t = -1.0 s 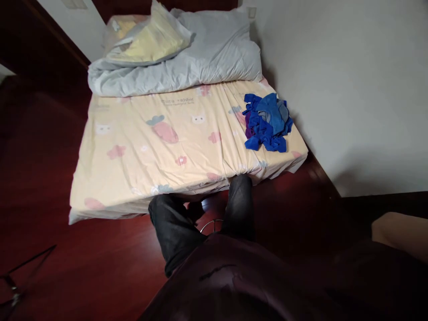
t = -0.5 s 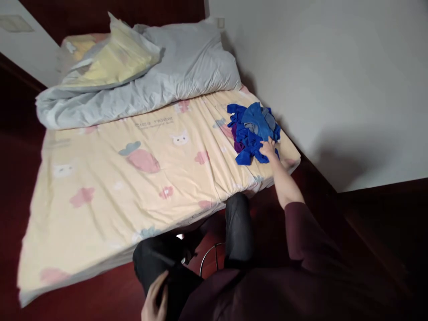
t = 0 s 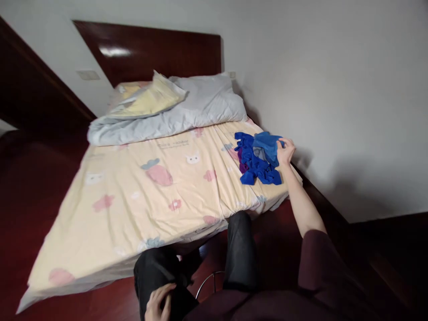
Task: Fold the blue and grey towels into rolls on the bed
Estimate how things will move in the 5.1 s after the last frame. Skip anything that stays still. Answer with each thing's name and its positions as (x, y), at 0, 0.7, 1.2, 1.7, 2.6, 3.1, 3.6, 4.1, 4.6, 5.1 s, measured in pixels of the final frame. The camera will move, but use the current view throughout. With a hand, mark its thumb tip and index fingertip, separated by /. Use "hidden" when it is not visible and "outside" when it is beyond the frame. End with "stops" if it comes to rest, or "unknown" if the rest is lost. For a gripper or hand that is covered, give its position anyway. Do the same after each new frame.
medium blue towel: (267, 144) (210, 258) (167, 281) (99, 317) (153, 278) (198, 313) (201, 306) (193, 278) (152, 286) (147, 252)
grey towel: (261, 154) (261, 154) (253, 175) (253, 152) (253, 160) stops
right hand: (278, 140)/(277, 138) (226, 246)/(223, 241) (244, 209)/(249, 205) (251, 163)/(255, 161) (211, 255)/(213, 252) (199, 295)/(208, 302) (215, 278)/(206, 281) (240, 256)/(232, 258) (239, 240)/(230, 240) (242, 205)/(236, 204)

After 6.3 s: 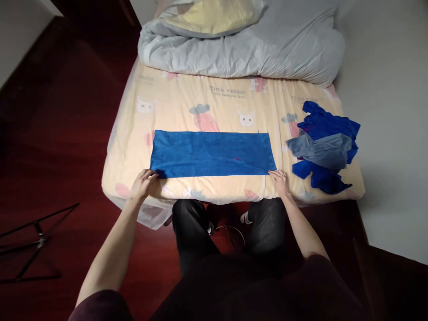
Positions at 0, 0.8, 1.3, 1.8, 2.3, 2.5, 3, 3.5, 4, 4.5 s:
medium blue towel: (213, 154) (211, 168) (211, 169) (215, 171) (214, 168) (214, 168) (217, 168) (219, 169) (222, 169) (219, 168)
left hand: (155, 179)/(159, 177) (184, 165)/(182, 151) (200, 172)/(199, 161) (201, 172)/(199, 161) (216, 171)/(210, 161) (249, 174)/(249, 164) (192, 171)/(185, 161) (180, 167)/(170, 159) (200, 159)/(196, 149) (196, 176)/(196, 165)
right hand: (271, 174)/(266, 173) (219, 161)/(220, 148) (201, 172)/(200, 163) (253, 170)/(259, 161) (259, 170)/(264, 161) stops

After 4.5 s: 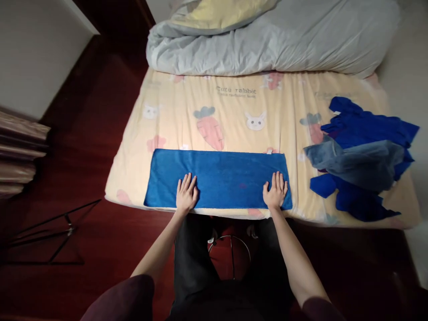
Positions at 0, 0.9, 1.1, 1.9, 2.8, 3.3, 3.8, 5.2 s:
medium blue towel: (219, 179) (209, 180) (207, 179) (205, 178) (213, 180) (212, 181) stops
left hand: (195, 186)/(196, 174) (194, 190)/(193, 175) (193, 190)/(192, 176) (194, 189)/(192, 177) (192, 189)/(193, 175) (226, 245)/(230, 243) (218, 215)/(221, 211) (199, 218)/(202, 223)
right hand: (268, 184)/(273, 173) (227, 173)/(226, 163) (263, 165)/(264, 155) (283, 189)/(286, 177) (271, 194)/(275, 183) (233, 164)/(230, 160) (222, 156)/(218, 150) (216, 142)/(216, 140)

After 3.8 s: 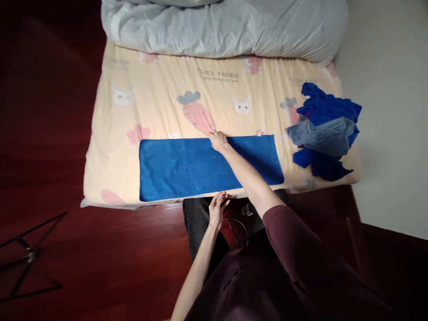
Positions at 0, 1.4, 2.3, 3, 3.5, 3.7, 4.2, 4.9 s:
medium blue towel: (211, 167) (214, 167) (243, 225) (282, 256) (249, 131) (239, 130) (227, 157) (228, 162)
left hand: (222, 195)/(222, 192) (209, 198)/(210, 204) unknown
right hand: (215, 142)/(209, 137) (212, 127)/(212, 124) (377, 169)/(363, 134) (359, 212)/(348, 184) (323, 117)/(322, 100) (291, 146)/(291, 135) (252, 179)/(254, 175) (253, 183)/(258, 180)

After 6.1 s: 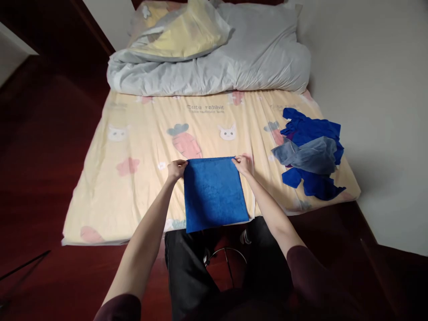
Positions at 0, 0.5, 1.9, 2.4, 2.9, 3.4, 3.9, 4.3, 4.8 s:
medium blue towel: (215, 193) (214, 191) (212, 178) (214, 180) (214, 183) (215, 185) (214, 192) (216, 193) (214, 186)
left hand: (188, 163)/(187, 163) (189, 158)/(189, 158) (212, 175)/(209, 164) (213, 208)/(212, 194) (186, 219)/(181, 209) (189, 214)/(189, 213) (192, 220)/(188, 226) (192, 220)/(190, 216) (190, 211)/(188, 208)
right hand: (231, 159)/(234, 160) (234, 155)/(236, 161) (216, 176)/(216, 164) (223, 207)/(221, 194) (250, 206)/(249, 197) (244, 206)/(245, 209) (241, 211)/(246, 217) (243, 213)/(244, 209) (240, 203)/(243, 200)

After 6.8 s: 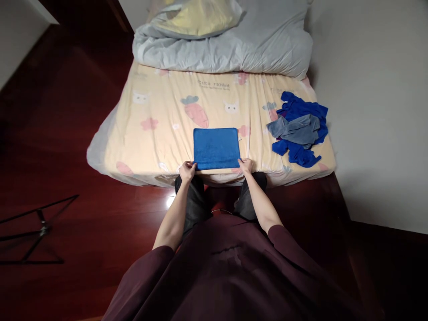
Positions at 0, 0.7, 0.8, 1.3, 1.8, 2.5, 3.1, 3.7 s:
medium blue towel: (217, 148) (217, 149) (217, 148) (216, 146) (218, 152) (217, 157) stops
left hand: (196, 164)/(193, 164) (198, 172)/(202, 163) (197, 171)/(202, 163) (195, 164)/(199, 160) (196, 163)/(196, 162) (197, 169)/(195, 170) (196, 170)/(198, 164) (197, 175)/(204, 166)
right hand: (239, 159)/(240, 162) (237, 168)/(232, 161) (237, 169)/(231, 161) (240, 163)/(234, 159) (237, 161)/(238, 160) (237, 166)/(240, 168) (240, 166)/(238, 162) (236, 171)/(232, 164)

